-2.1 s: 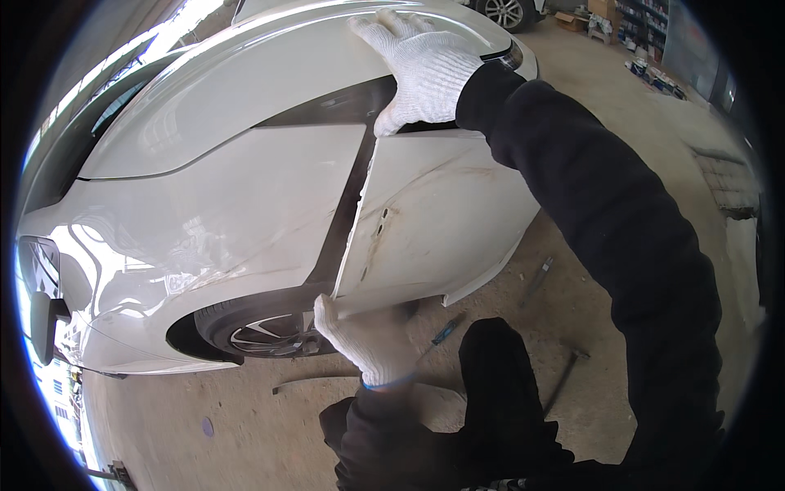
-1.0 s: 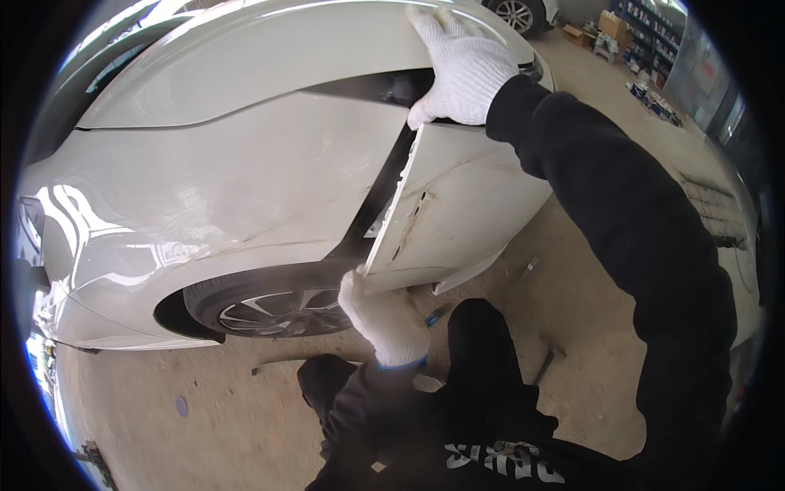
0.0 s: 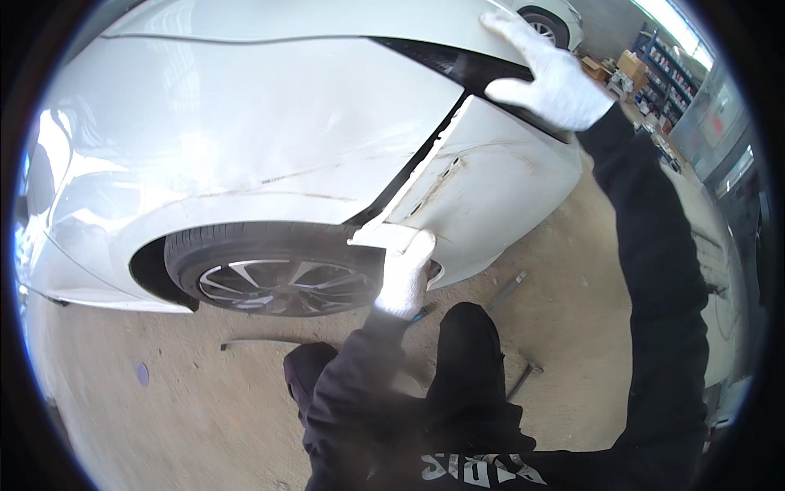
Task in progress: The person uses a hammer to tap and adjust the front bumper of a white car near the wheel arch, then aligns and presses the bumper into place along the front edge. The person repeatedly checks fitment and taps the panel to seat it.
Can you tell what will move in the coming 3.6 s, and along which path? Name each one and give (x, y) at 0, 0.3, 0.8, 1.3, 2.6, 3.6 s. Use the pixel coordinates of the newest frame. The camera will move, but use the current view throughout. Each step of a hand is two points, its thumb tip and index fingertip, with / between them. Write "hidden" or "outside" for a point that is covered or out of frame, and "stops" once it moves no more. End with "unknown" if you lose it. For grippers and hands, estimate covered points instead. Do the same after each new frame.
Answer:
white front bumper: (481, 187) (482, 189) (473, 186) (466, 190) (456, 190) (465, 194)
left hand: (423, 231)/(429, 230) (416, 223)/(422, 220) (398, 213)/(398, 205) (395, 218)/(396, 211) (420, 218)/(419, 218) (432, 202)/(417, 196)
right hand: (493, 86)/(485, 18) (486, 164)/(500, 132) (482, 179)/(489, 146) (478, 180)/(484, 145) (479, 110)/(483, 136) (440, 22)/outside

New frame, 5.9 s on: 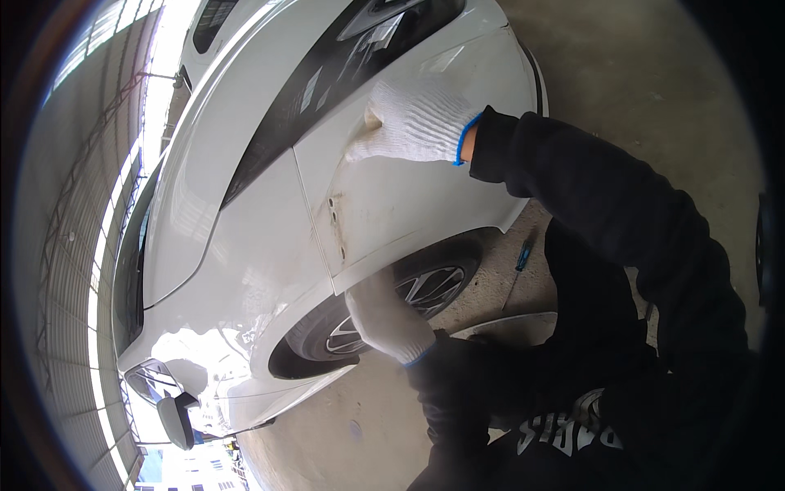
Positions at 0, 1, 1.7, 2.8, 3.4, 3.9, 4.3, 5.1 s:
white front bumper: (411, 184) (399, 190) (395, 179) (409, 168) (403, 167) (419, 168) (402, 167) (418, 158)
left hand: (365, 284)/(355, 257) (354, 253)/(342, 247) (349, 268)/(340, 252) (363, 236)/(338, 243) (329, 249)/(322, 229) (320, 267)/(319, 236) (321, 281)/(321, 254) (370, 255)/(354, 239)
right hand: (353, 155)/(407, 132) (388, 148)/(437, 129) (405, 132)/(449, 135) (415, 152)/(453, 154) (414, 153)/(447, 154) (419, 144)/(456, 146) (429, 141)/(464, 149) (387, 166)/(398, 178)

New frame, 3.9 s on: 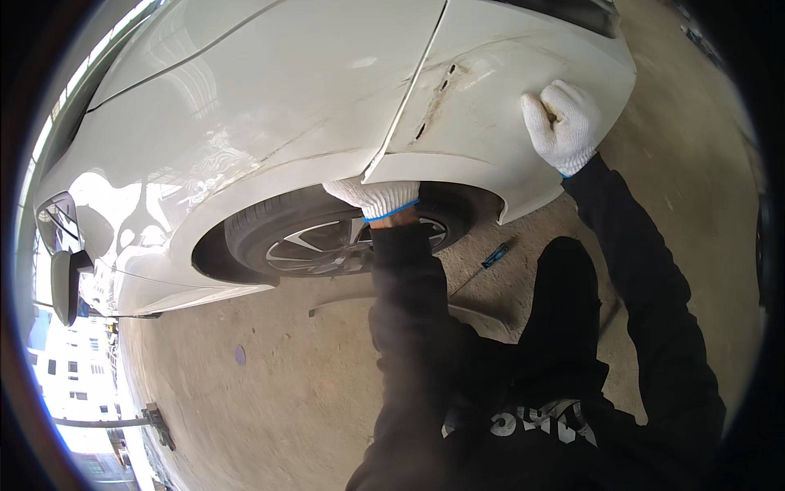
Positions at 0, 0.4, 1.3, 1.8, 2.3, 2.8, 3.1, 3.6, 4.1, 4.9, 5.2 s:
white front bumper: (503, 110) (493, 98) (504, 102) (501, 110) (482, 100) (497, 101) (510, 100) (529, 93) (520, 80) (504, 93) (511, 91)
left hand: (312, 154)/(328, 120) (308, 169)/(322, 140) (385, 167)/(383, 138) (388, 154)/(369, 135) (355, 153)/(357, 135) (376, 175)/(376, 151) (376, 174)/(388, 159) (473, 181)/(438, 146) (440, 154)/(432, 147) (333, 195)/(347, 172) (336, 175)/(360, 139)
right hand: (518, 91)/(549, 117) (527, 96)/(555, 124) (531, 80)/(522, 99) outside/(462, 20) (547, 246)/(540, 263) (491, 171)/(443, 179) (496, 163)/(446, 169) (505, 166)/(472, 162) (507, 163)/(466, 161) (505, 153)/(436, 149) (510, 147)/(443, 142)

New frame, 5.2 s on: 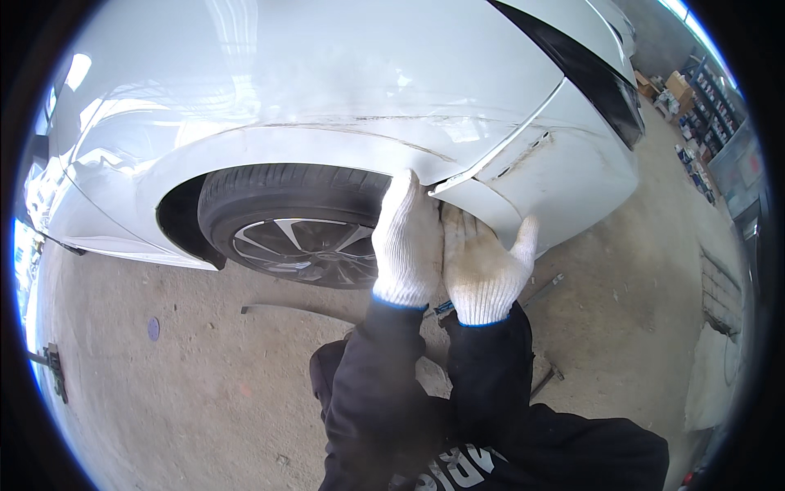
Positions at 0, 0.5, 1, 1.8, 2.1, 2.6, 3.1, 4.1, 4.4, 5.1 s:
white front bumper: (567, 172) (562, 177) (560, 177) (557, 181) (532, 177) (501, 178) (538, 170) (554, 175) (586, 175) (593, 194)
left hand: (393, 176)/(421, 153) (413, 159)/(429, 148) (437, 206)/(426, 161) (426, 202)/(427, 186) (424, 209)/(440, 193) (453, 194)/(441, 189) (457, 210)/(456, 190) (500, 178)/(489, 161) (481, 178)/(476, 166) (483, 176)/(477, 164)
right hand: (542, 214)/(477, 187) (533, 197)/(472, 161) (525, 205)/(466, 186) (517, 212)/(453, 196) (544, 287)/(517, 281) (528, 256)/(508, 244) (636, 259)/(622, 262) (635, 166)/(624, 162) (474, 185)/(468, 153) (451, 235)/(467, 199)

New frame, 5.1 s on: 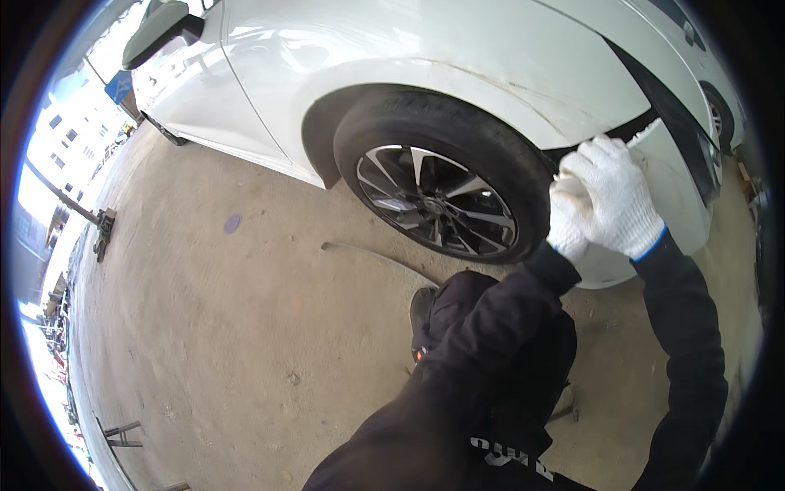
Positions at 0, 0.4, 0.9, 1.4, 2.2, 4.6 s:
white front bumper: (662, 203) (665, 194) (670, 181) (673, 174) (673, 180) (566, 129)
left hand: (584, 169)/(581, 159) (573, 169)/(579, 154) (537, 100)/(460, 78) (309, 55)/(304, 73) (499, 68)/(419, 42) (519, 145)/(539, 104)
right hand: (552, 187)/(569, 166) (572, 160)/(602, 152) (565, 145)/(599, 151) (566, 147)/(605, 158) (563, 152)/(599, 156) (541, 424)/(554, 429)

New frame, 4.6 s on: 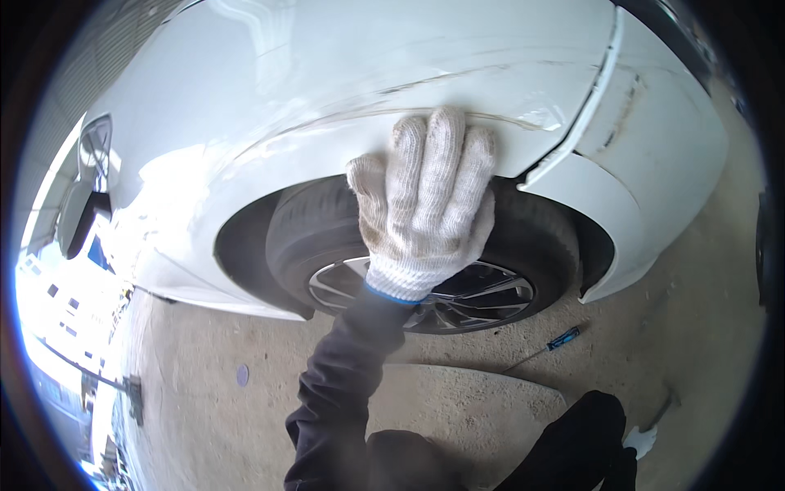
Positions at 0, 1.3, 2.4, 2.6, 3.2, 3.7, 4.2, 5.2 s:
long-headed steel hammer: (659, 415) (586, 320) (624, 341) (539, 276) (550, 277) (540, 239) (528, 218) (588, 379)
left hand: (479, 192)/(472, 118) (352, 180)/(275, 144) (366, 167)/(296, 129) (344, 169)/(280, 138) (340, 174)/(273, 137) (332, 172)/(268, 137) (327, 181)/(266, 136) (344, 163)/(243, 146)
right hand: (641, 431)/(656, 427) (516, 340)/(528, 318) (407, 366)/(455, 306) (382, 314)/(439, 261) (385, 294)/(444, 251) (370, 282)/(430, 248) (406, 253)/(451, 238) (572, 414)/(555, 408)

